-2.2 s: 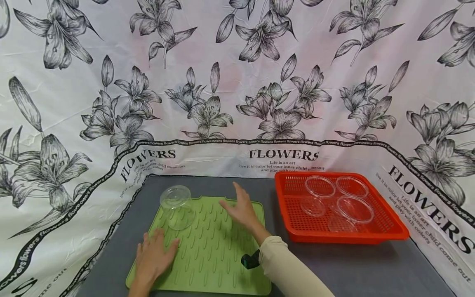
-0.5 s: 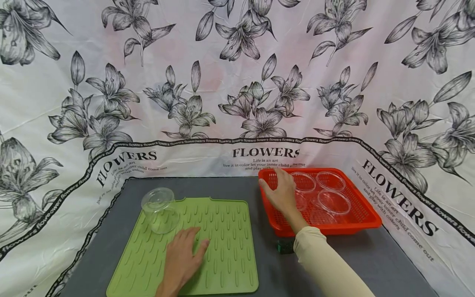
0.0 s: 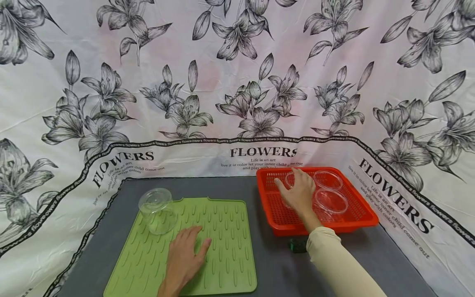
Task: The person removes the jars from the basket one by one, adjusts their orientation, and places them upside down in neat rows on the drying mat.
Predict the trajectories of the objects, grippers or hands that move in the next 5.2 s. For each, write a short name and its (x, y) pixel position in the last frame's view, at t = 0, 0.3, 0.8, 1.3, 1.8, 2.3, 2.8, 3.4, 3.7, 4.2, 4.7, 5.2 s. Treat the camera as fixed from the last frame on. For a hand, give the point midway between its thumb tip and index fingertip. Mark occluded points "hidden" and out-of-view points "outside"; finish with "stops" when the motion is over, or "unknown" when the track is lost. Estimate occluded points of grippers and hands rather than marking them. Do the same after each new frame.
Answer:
right hand: (287, 173) (296, 173) (304, 175) (304, 177) (306, 181) (305, 182) (304, 182) (304, 182) (303, 181) (304, 177) (303, 172) (304, 169)

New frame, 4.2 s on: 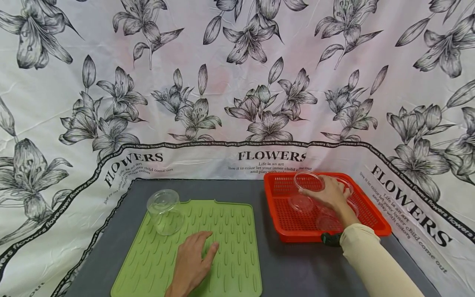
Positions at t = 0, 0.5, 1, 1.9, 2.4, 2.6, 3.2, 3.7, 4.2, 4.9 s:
clear plastic jar: (306, 191) (305, 187) (305, 185) (304, 185) (305, 186) (304, 187) (304, 190) (301, 190) (294, 188) (277, 193)
left hand: (220, 237) (219, 237) (220, 236) (220, 236) (220, 235) (220, 234) (223, 231) (223, 227) (223, 225) (224, 219)
right hand: (312, 182) (312, 177) (313, 174) (311, 173) (311, 174) (311, 175) (311, 179) (306, 178) (300, 177) (284, 183)

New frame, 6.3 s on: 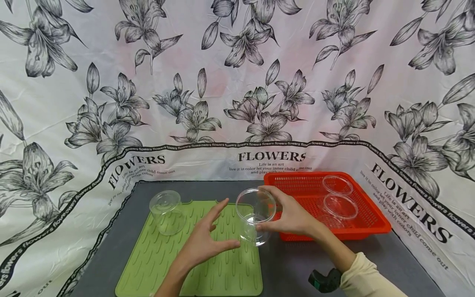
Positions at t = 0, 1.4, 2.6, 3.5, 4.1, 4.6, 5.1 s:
clear plastic jar: (255, 215) (244, 229) (239, 228) (237, 227) (240, 229) stops
right hand: (260, 206) (248, 221) (250, 217) (256, 229) (255, 233) stops

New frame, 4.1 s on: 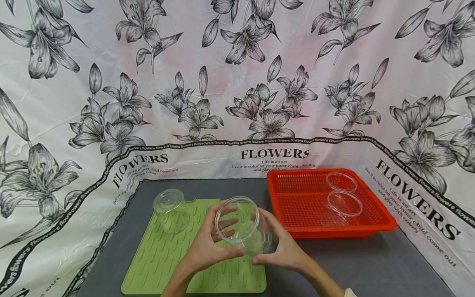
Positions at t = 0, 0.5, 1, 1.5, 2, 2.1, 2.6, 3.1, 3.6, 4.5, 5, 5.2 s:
clear plastic jar: (243, 227) (246, 228) (246, 228) (247, 229) (246, 232) (246, 232) (247, 236) (248, 239) (248, 238) (245, 233) (244, 223) (244, 224)
left hand: (240, 223) (241, 223) (241, 223) (235, 220) (243, 221) (245, 222) (250, 228) (250, 234) (249, 234) (241, 226) (234, 220) (234, 221)

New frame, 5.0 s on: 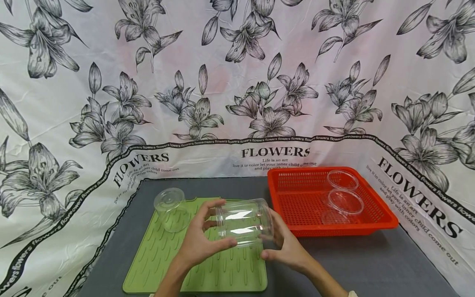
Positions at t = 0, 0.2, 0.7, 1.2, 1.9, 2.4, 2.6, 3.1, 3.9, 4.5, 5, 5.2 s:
clear plastic jar: (244, 222) (244, 223) (244, 222) (245, 224) (246, 224) (246, 225) (246, 224) (247, 221) (242, 214) (236, 210) (232, 209) (229, 209)
left hand: (234, 219) (234, 220) (233, 219) (234, 220) (234, 221) (235, 222) (234, 221) (223, 219) (196, 222) (149, 224) (156, 228) (158, 232)
right hand: (263, 225) (263, 224) (261, 224) (261, 221) (260, 220) (261, 218) (261, 217) (260, 214) (255, 207) (248, 205) (240, 204) (236, 205)

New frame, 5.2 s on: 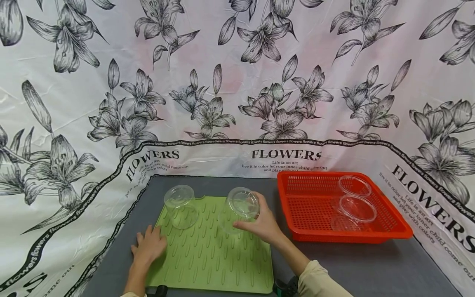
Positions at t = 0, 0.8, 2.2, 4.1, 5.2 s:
clear plastic jar: (239, 210) (228, 208) (218, 207) stops
right hand: (246, 206) (234, 202) (224, 200) (223, 199) (230, 202)

